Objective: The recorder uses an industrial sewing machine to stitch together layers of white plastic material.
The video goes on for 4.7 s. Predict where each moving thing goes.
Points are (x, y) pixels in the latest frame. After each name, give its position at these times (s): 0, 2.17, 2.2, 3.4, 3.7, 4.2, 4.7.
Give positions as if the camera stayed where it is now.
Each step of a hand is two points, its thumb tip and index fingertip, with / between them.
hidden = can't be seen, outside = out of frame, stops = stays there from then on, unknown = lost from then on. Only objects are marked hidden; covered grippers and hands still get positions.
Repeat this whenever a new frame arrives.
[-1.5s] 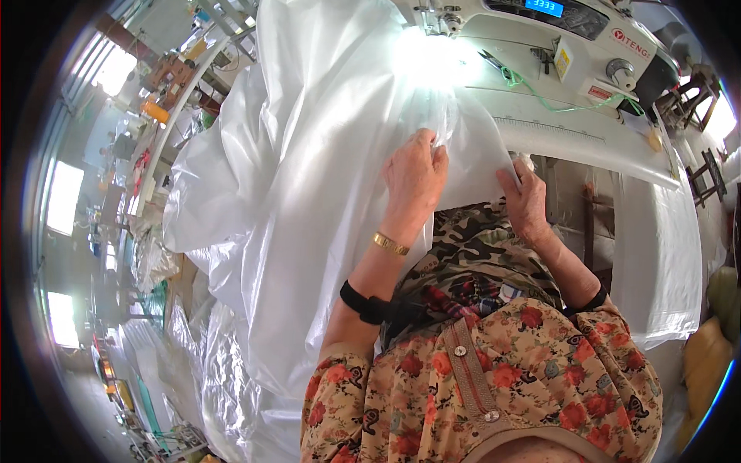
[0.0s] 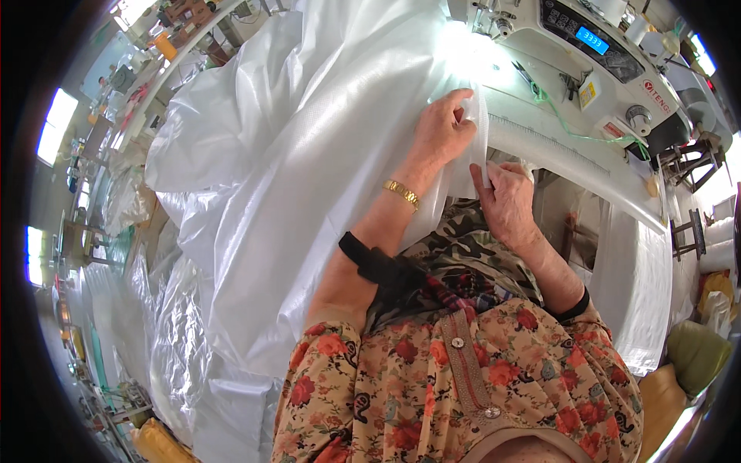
large white plastic sheet: (307, 162) (334, 99) (332, 102) (313, 150) (313, 146) (322, 145) (317, 168)
left hand: (467, 123)/(466, 100) (444, 128)/(439, 132) (443, 133)/(437, 136) (478, 151)/(470, 150) (481, 155)/(474, 154) (479, 115)/(472, 113) (448, 167)/(444, 160)
right hand: (471, 170)/(488, 185) (339, 188)/(324, 170) (346, 199)/(331, 180) (481, 100)/(480, 99) (486, 117)/(483, 110) (476, 84)/(476, 82) (478, 76)/(490, 72)

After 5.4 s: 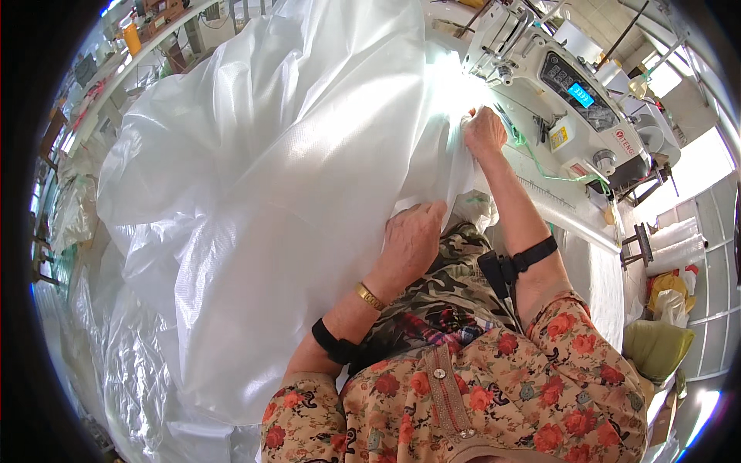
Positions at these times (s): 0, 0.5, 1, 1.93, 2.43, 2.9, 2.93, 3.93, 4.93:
large white plastic sheet: (284, 203) (284, 197) (287, 183) (298, 160) (279, 152) (287, 146) (293, 133) (337, 122) (323, 117)
left hand: (438, 217)/(434, 218) (439, 215)/(434, 215) (437, 216)/(433, 215) (403, 221)/(394, 217) (351, 255)/(342, 243) (292, 299)/(297, 295) (292, 299)/(296, 296) (431, 144)/(423, 145) (459, 132)/(441, 137)
right hand: (464, 117)/(472, 117) (464, 118)/(473, 120) (464, 138)/(462, 139) (471, 129)/(480, 116) (395, 208)/(390, 198) (391, 230)/(379, 234) (389, 239)/(377, 245) (459, 166)/(470, 161) (449, 145)/(454, 142)

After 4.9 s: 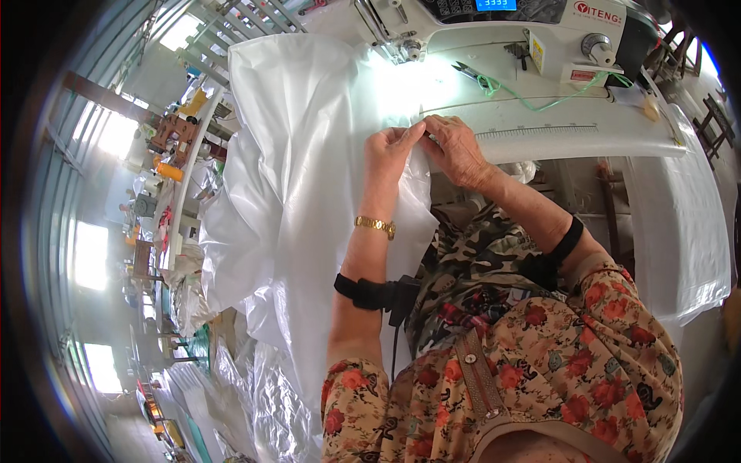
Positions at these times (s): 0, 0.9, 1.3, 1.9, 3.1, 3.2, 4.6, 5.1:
large white plastic sheet: (307, 185) (308, 192) (307, 180) (302, 190) (320, 226) stops
left hand: (420, 125)/(415, 134) (413, 130)/(406, 133) (401, 126)/(395, 138) (412, 158)/(411, 163) (417, 177)/(415, 155) (417, 178)/(415, 156) (419, 174)/(416, 156) (418, 170)/(416, 153)
right hand: (422, 139)/(426, 132) (424, 144)/(424, 135) (420, 150)/(414, 136) (436, 182)/(427, 171) (434, 134)/(426, 136) (434, 134)/(427, 135) (421, 140)/(411, 137) (433, 138)/(422, 137)

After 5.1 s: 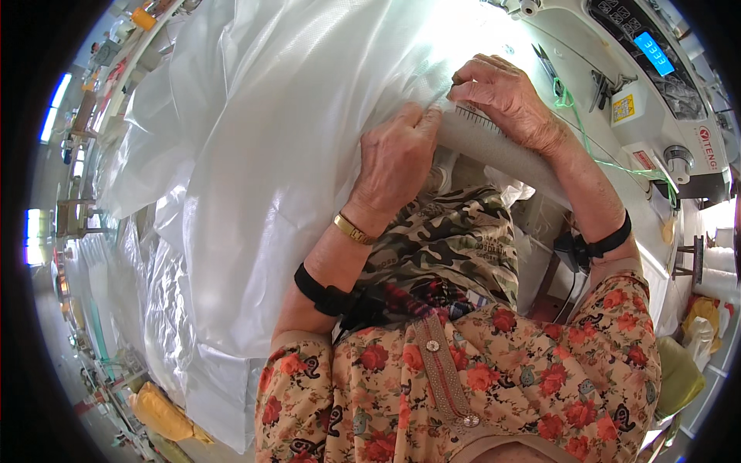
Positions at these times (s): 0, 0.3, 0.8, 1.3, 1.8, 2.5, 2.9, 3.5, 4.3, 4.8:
large white plastic sheet: (266, 150) (263, 156) (265, 157) (271, 145) (291, 128) (312, 76) (313, 61) (311, 58) (300, 51) (299, 53)
left hand: (429, 129)/(439, 109) (432, 130)/(440, 116) (438, 140)/(445, 129) (434, 138)/(445, 107) (441, 134)/(447, 113) (452, 128)/(452, 123) (462, 131)/(461, 129) (474, 97)/(463, 102) (457, 102)/(454, 97) (467, 74)/(458, 76)
right hand: (466, 103)/(458, 95) (474, 103)/(460, 96) (472, 106)/(458, 95) (469, 93)/(454, 85) (480, 50)/(475, 49) (473, 53)/(487, 45) (482, 71)/(496, 72) (481, 69)/(486, 65) (493, 73)/(487, 63) (489, 72)/(488, 63)

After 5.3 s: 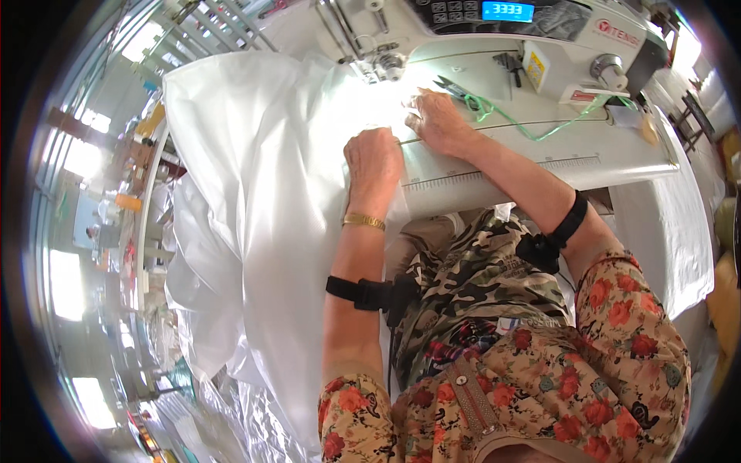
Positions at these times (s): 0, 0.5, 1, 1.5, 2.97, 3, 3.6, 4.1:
large white plastic sheet: (266, 208) (269, 200) (269, 202) (272, 226) (263, 246) (263, 244) (309, 280) (288, 315)
scissors with green ribbon: (461, 94) (461, 94) (461, 94) (461, 94) (433, 122) (434, 123) hidden hidden
left hand: (390, 139)/(386, 143) (389, 139)/(386, 134) (393, 160)/(391, 161) (387, 138)/(385, 143) (356, 144)/(352, 136) (361, 143)/(355, 136) (312, 428)/(295, 443) (371, 346)/(360, 327)
right hand: (406, 119)/(406, 108) (397, 83)/(399, 87) (396, 81)/(397, 84) (404, 85)/(416, 89) (429, 126)/(435, 125) (436, 125)/(443, 123) (292, 110)/(300, 84) (378, 327)/(348, 312)

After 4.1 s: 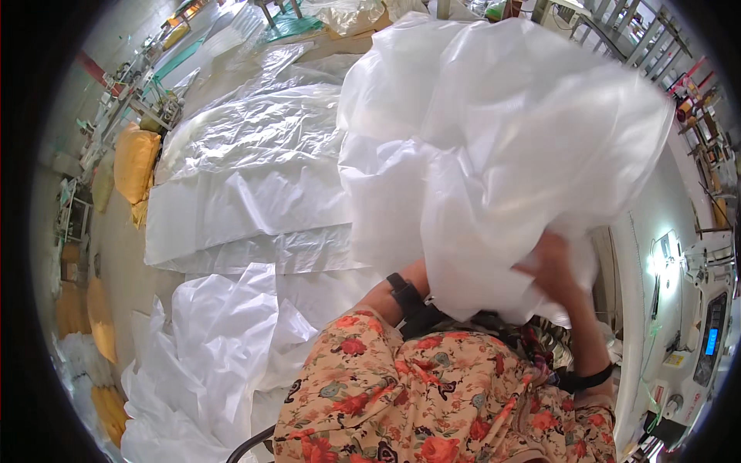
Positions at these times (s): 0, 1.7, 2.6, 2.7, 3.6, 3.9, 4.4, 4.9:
left hand: (472, 255)/(479, 236) (447, 146)/(450, 139) (560, 228)/(556, 224) (528, 224)/(525, 221) (553, 295)/(569, 280) (534, 313)/(534, 311) (557, 173)/(550, 166) (552, 284)/(558, 257)
right hand: (515, 267)/(525, 235) (618, 329)/(640, 327) (627, 330)/(641, 337) (628, 326)/(642, 331) (633, 343)/(646, 349) (634, 342)/(649, 347) (636, 348)/(649, 353) (640, 350)/(648, 348)

